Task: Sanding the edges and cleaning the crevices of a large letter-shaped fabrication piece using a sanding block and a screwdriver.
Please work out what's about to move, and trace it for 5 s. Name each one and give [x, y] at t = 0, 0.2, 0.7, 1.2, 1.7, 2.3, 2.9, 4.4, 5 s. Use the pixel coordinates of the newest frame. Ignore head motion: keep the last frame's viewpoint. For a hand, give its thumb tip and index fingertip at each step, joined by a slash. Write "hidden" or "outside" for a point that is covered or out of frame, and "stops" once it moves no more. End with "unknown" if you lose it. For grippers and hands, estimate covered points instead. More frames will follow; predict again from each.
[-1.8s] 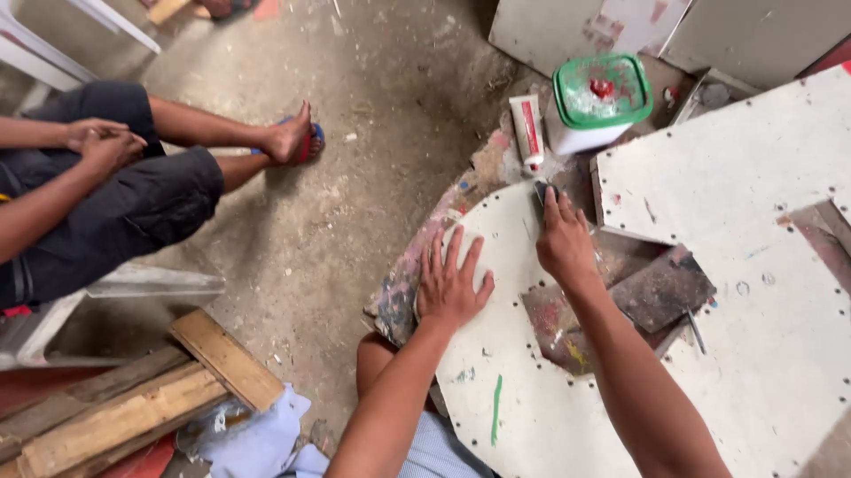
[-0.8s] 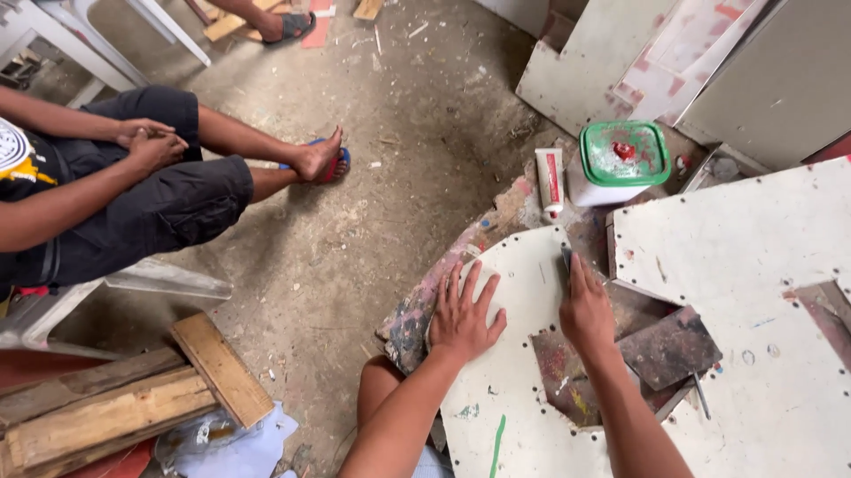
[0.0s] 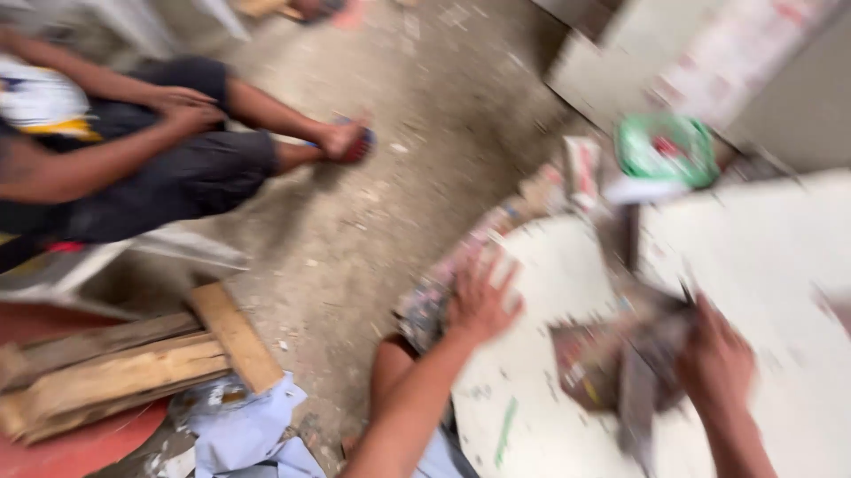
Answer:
black sanding block: [689, 297] [668, 309] [683, 324] [683, 324] [683, 324] [683, 324] [717, 329] [718, 333] [714, 337]
wide paint-stained metal scraper plate: [664, 340] [664, 340] [664, 340] [664, 340] [664, 340] [664, 340] [784, 353] [613, 240] [709, 300]
right hand: [697, 337]/[699, 292] [649, 314]/[670, 293] [618, 292]/[617, 288] [610, 222]/[609, 224] [624, 234]/[628, 226] [719, 326]/[741, 325] [756, 344]/[765, 343] [569, 257]/[566, 239] [647, 293]/[653, 281]

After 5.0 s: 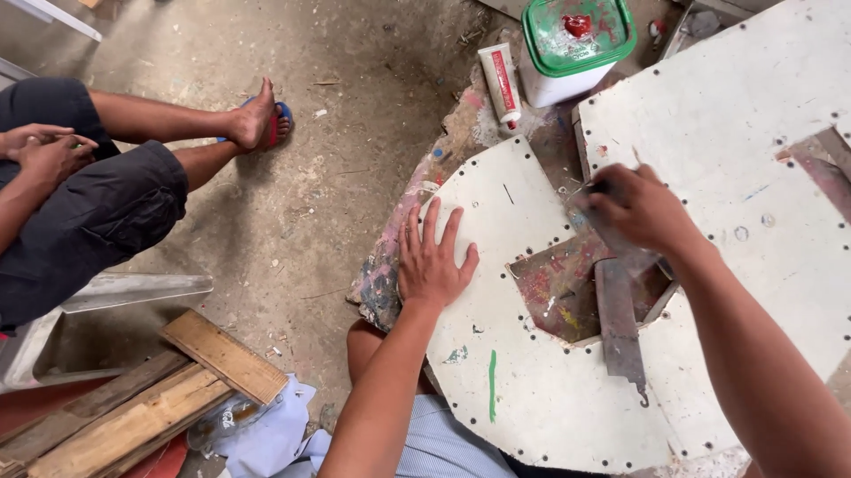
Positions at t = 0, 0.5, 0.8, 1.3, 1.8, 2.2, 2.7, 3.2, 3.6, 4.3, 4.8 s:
black sanding block: [671, 223] [670, 226] [671, 225] [618, 215] [573, 229] [563, 236] [631, 255] [583, 240] [588, 234] [579, 236] [571, 241]
wide paint-stained metal scraper plate: [612, 228] [636, 251] stops
right hand: [592, 198]/[597, 182] [661, 253]/[695, 205] [670, 250]/[698, 216] [612, 231]/[608, 184] [547, 262]/[573, 229] [542, 276]/[558, 231] [635, 278]/[644, 243] [576, 246]/[583, 216] [578, 238]/[580, 218] [558, 265]/[589, 199] [576, 267]/[549, 241]

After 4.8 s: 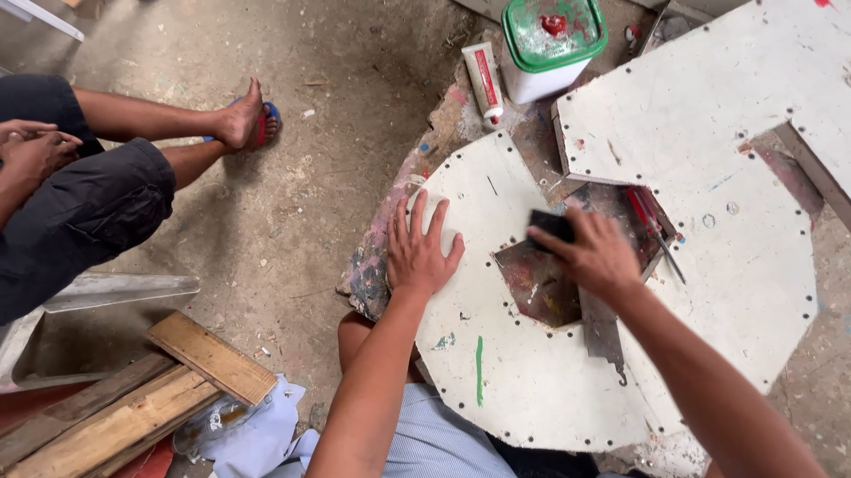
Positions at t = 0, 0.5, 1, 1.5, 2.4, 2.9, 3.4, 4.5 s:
black sanding block: [551, 230] [575, 236] [556, 238] [598, 212] [515, 245] [494, 266] [502, 270] [487, 259]
right hand: [556, 255]/[530, 230] [581, 261]/[557, 239] [559, 262]/[537, 238] [593, 230]/[579, 206] [525, 265]/[511, 235] [508, 284]/[485, 263] [511, 282]/[507, 286] [515, 287]/[489, 252]

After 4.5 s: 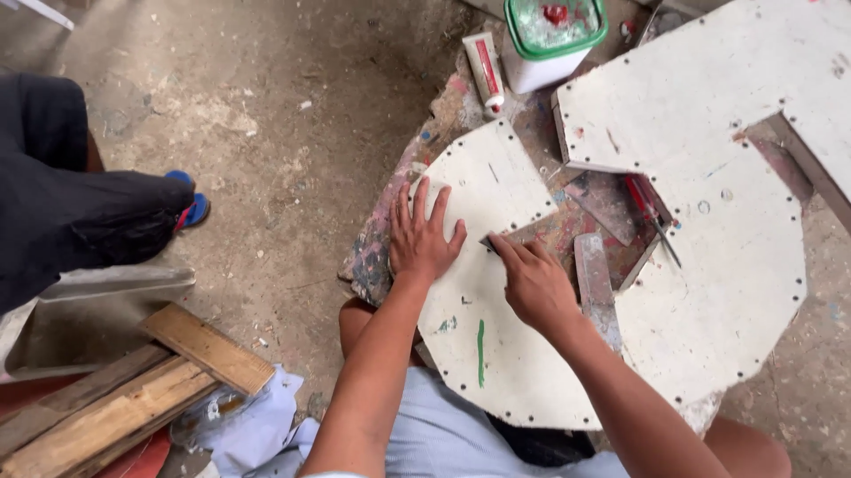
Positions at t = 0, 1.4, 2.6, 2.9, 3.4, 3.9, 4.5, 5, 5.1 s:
black sanding block: [489, 244] [543, 285] [615, 255] [591, 234] [627, 230] [627, 251] [596, 139] [571, 112] [575, 139]
long narrow metal scraper blade: [594, 285] [594, 285] [598, 219] [573, 199] [577, 229] stops
red-handled screwdriver: [652, 218] [652, 218] [652, 218] [652, 218] [638, 185] [623, 207] [578, 205] stops
right hand: [517, 272]/[491, 238] [535, 292]/[533, 289] [598, 219]/[607, 219] [573, 203]/[580, 205] [630, 196]/[643, 203] [625, 221]/[635, 228] [577, 130]/[599, 121] [552, 116]/[580, 101] [557, 144]/[587, 130]

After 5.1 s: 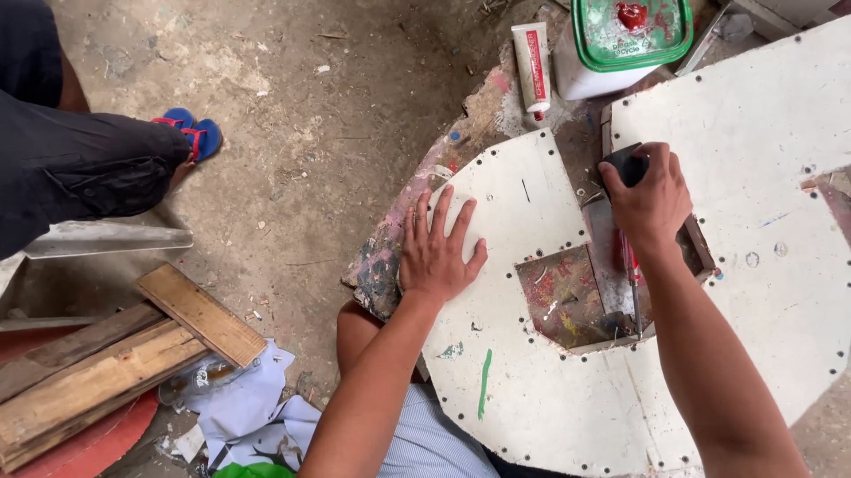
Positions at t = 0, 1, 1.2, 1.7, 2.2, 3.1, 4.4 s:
black sanding block: [625, 166] [625, 128] [625, 167] [631, 180] [621, 166] [630, 116] [646, 114]
right hand: [603, 168]/[641, 158] [606, 131]/[640, 118] [606, 167]/[640, 158] [609, 189]/[640, 173] [596, 185]/[639, 151] [606, 116]/[641, 101] [631, 98]/[656, 93]

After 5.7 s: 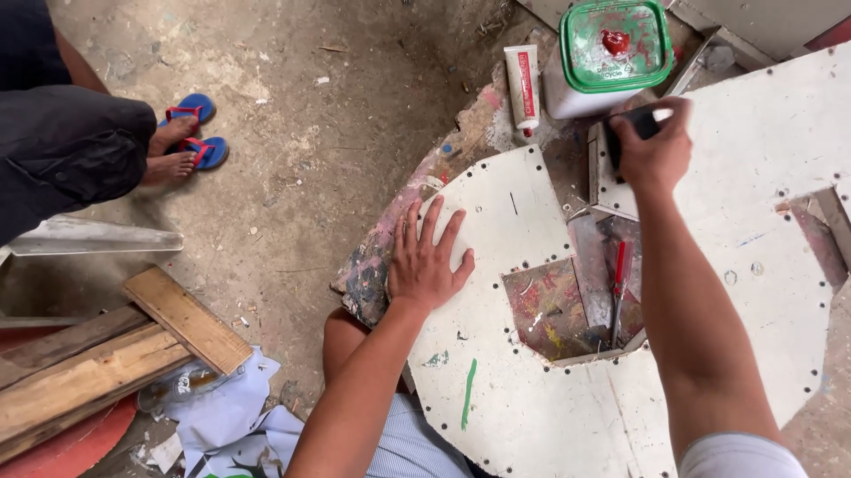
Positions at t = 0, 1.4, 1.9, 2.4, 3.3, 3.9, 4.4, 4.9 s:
black sanding block: [630, 131] [641, 222] [617, 174] [614, 164] [606, 160] [603, 189] [602, 191] [606, 128]
right hand: [613, 124]/[654, 109] [623, 177]/[644, 204] [626, 133]/[632, 142] [601, 158]/[611, 145] [596, 156]/[606, 147] [591, 182]/[602, 174] [592, 177]/[606, 174] [592, 124]/[605, 121]

